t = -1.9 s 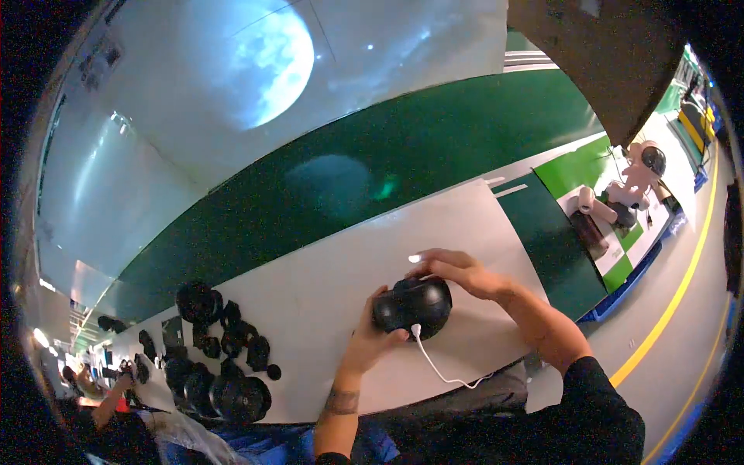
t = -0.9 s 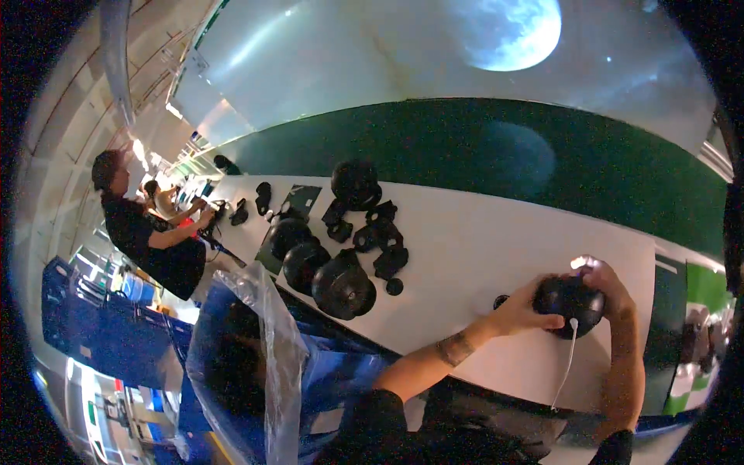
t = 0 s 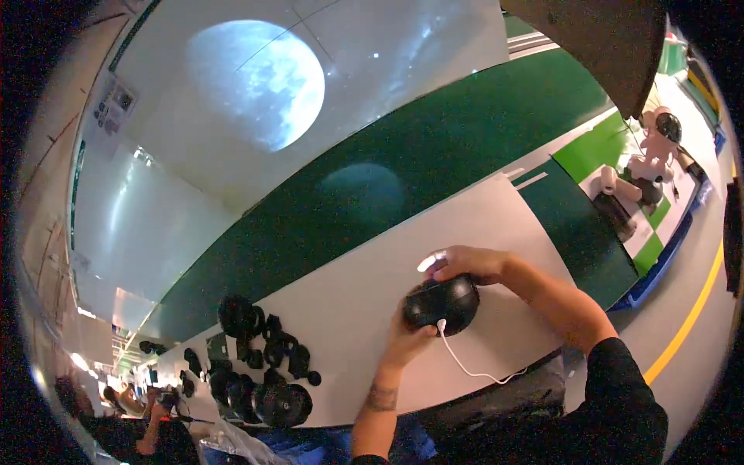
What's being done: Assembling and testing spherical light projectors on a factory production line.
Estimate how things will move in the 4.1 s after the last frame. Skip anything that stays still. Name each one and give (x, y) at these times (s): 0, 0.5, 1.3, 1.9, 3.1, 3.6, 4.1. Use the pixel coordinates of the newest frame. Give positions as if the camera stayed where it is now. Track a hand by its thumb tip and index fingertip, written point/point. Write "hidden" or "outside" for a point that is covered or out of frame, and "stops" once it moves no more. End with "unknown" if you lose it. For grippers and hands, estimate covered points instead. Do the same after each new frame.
black spherical projector: (441, 305) (439, 304) (441, 303) (443, 303) (427, 292) (432, 287) (439, 288)
white power cable: (463, 367) (463, 367) (463, 367) (463, 367) (463, 367) (462, 356) (493, 326)
left hand: (434, 328)/(425, 289) (432, 328)/(420, 288) (437, 325)/(423, 285) (430, 326)/(416, 285) (447, 323)/(401, 278) (455, 315)/(406, 275) (459, 313)/(407, 274)
right hand: (433, 280)/(422, 276) (433, 281)/(420, 275) (438, 276)/(425, 269) (443, 250)/(435, 241) (445, 318)/(429, 311) (444, 317)/(438, 311) (460, 300)/(455, 292)

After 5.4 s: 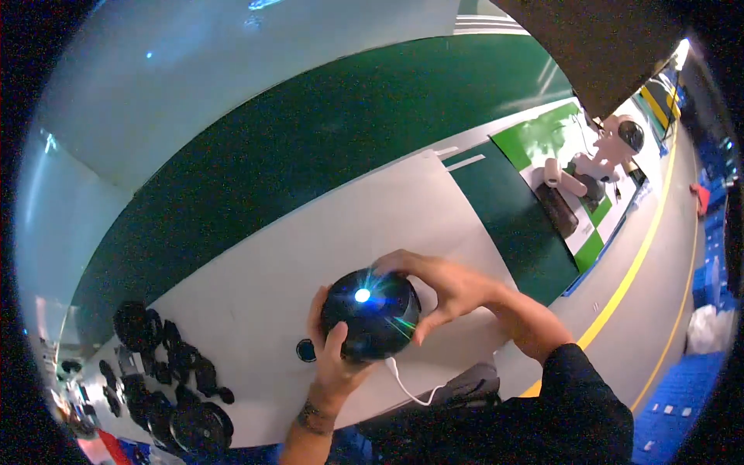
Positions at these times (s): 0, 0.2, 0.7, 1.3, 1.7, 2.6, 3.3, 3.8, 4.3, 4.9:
black spherical projector: (370, 315) (380, 309) (384, 305) (364, 311) (268, 210) (194, 203) (107, 301) stops
black spherical projector: (201, 427) (201, 427) (201, 427) (201, 427) (201, 427) (201, 427) (200, 423) (218, 366) (372, 294) (369, 311)
white power cable: (412, 395) (412, 395) (412, 395) (414, 394) (406, 371) (405, 364) (406, 361) (435, 339) (473, 336) (435, 362)
left hand: (388, 345)/(344, 322) (386, 346)/(348, 331) (385, 350)/(351, 344) (380, 329)/(322, 290) (306, 223)/(249, 181) (240, 198)/(184, 168) (193, 421)/(172, 421) (219, 395)/(177, 380) (358, 322)/(337, 268) (381, 355)/(352, 283)
right hand: (417, 345)/(380, 268) (421, 349)/(384, 277) (424, 356)/(385, 280) (395, 357)/(383, 355) (377, 345)/(367, 343) (373, 341)/(365, 338) (364, 330)/(356, 324) (367, 293)/(355, 283) (432, 311)/(418, 299) (404, 333)/(401, 328)

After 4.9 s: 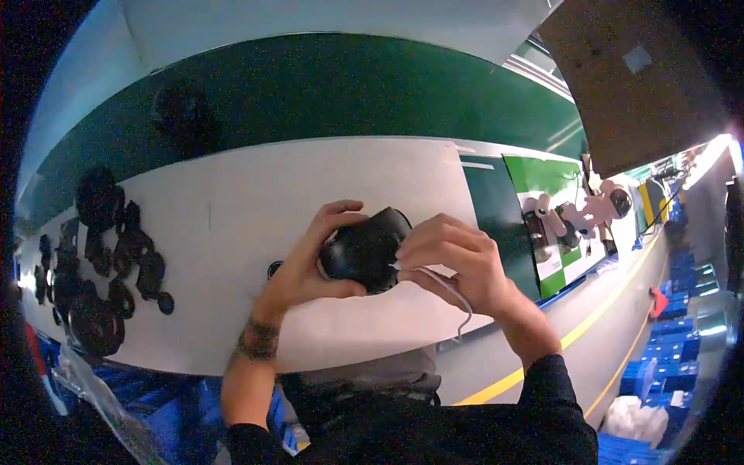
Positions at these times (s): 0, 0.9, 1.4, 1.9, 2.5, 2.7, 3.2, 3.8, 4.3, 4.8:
black spherical projector: (365, 251) (369, 248) (357, 235) (347, 245) (335, 240) (328, 238) (327, 244) (333, 261) (333, 261) (326, 255)
white power cable: (453, 292) (381, 331) stops
left hand: (365, 298)/(363, 217) (359, 284)/(337, 209) (277, 295)/(251, 252) (269, 289)/(260, 262) (338, 271)/(292, 215) (321, 261)/(298, 205) (319, 252)/(303, 230) (271, 252)/(271, 231) (266, 241)/(268, 226) (287, 254)/(277, 226)
right hand: (404, 275)/(411, 264) (380, 293)/(397, 203) (356, 274)/(394, 202) (357, 284)/(381, 203) (353, 283)/(374, 209) (366, 224)/(358, 201) (354, 201)/(343, 205) (391, 204)/(369, 211) (388, 198)/(367, 208) (374, 205)/(357, 207)

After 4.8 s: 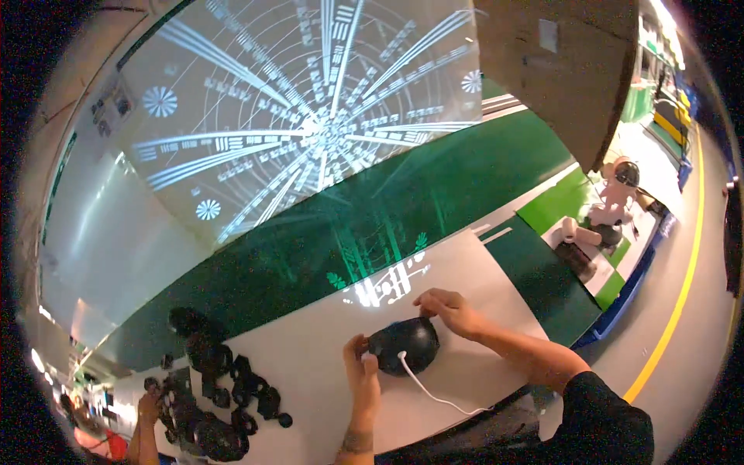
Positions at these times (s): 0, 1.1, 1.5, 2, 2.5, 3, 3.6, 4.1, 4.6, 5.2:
black spherical projector: (402, 346) (408, 335) (401, 331) (404, 335) (407, 335) (409, 339) (407, 339) (405, 338) (404, 340) (408, 335)
left hand: (371, 352)/(361, 336) (406, 350)/(381, 324) (418, 366)/(370, 315) (419, 366)/(379, 316) (414, 367)/(387, 309) (408, 374)/(397, 307) (410, 374)/(393, 308) (409, 377)/(377, 310) (401, 372)/(377, 315) (382, 352)/(385, 348)
right hand: (422, 300)/(415, 306) (421, 307)/(410, 294) (418, 362)/(392, 310) (417, 361)/(392, 321) (421, 360)/(397, 321) (422, 359)/(398, 323) (421, 364)/(396, 324) (413, 362)/(396, 300) (409, 362)/(401, 297) (403, 355)/(404, 296)

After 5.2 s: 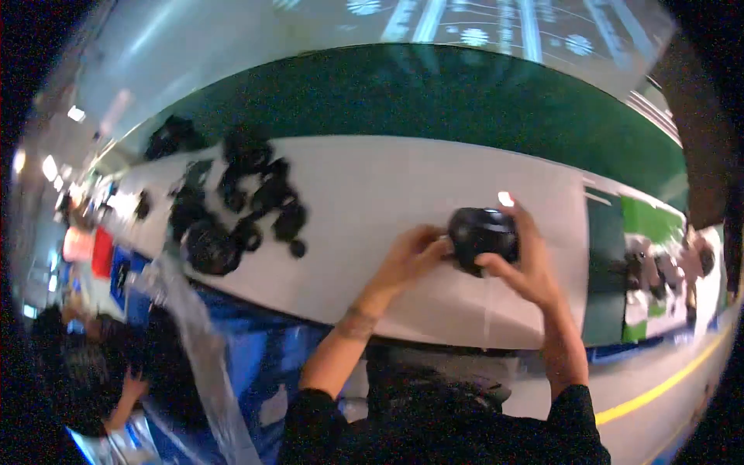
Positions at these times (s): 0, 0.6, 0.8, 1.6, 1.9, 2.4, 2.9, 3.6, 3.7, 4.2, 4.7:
white test slide holder: (445, 244) (392, 243) stops
black slide holder with round hole: (289, 221) (289, 221) (298, 220) (285, 283) (325, 277) (360, 301) (387, 316) (393, 322) (395, 324) (398, 321) (420, 263)
small round slide disc: hidden hidden hidden (316, 239) (307, 252) (354, 285) (382, 298) (388, 307) (389, 308) (395, 303) (430, 255)
left hand: (448, 242)/(449, 239) (346, 252)/(341, 235) (300, 227)/(285, 215) (264, 284)/(276, 262) (296, 273)/(322, 253) (327, 289)/(364, 259) (354, 302)/(390, 274) (355, 302)/(395, 276) (357, 302)/(398, 278) (367, 302)/(409, 282) (409, 238)/(426, 245)
right hand: (479, 262)/(511, 198) (495, 254)/(519, 192) (479, 242)/(494, 188) (322, 245)/(311, 229) (313, 271)/(294, 245) (379, 300)/(345, 266) (404, 312)/(375, 280) (416, 318)/(380, 299) (418, 318)/(380, 302) (418, 319)/(393, 294) (511, 263)/(518, 206)

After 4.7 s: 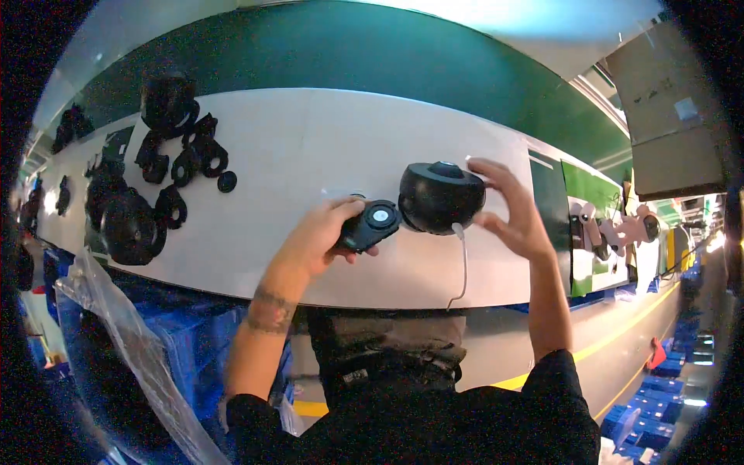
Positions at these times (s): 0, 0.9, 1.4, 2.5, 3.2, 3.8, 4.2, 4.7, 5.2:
black spherical projector: (441, 198) (417, 202) (417, 195) (411, 195) (406, 194) stops
left hand: (357, 198)/(374, 206) (372, 148)/(387, 153) (420, 209)/(399, 162) (416, 207)/(402, 161) (409, 206)/(390, 160) stops
right hand: (472, 222)/(476, 165) (439, 243)/(465, 172) (456, 205)/(453, 162) (432, 165)/(413, 144) (428, 165)/(416, 149) (425, 170)/(408, 148) stops

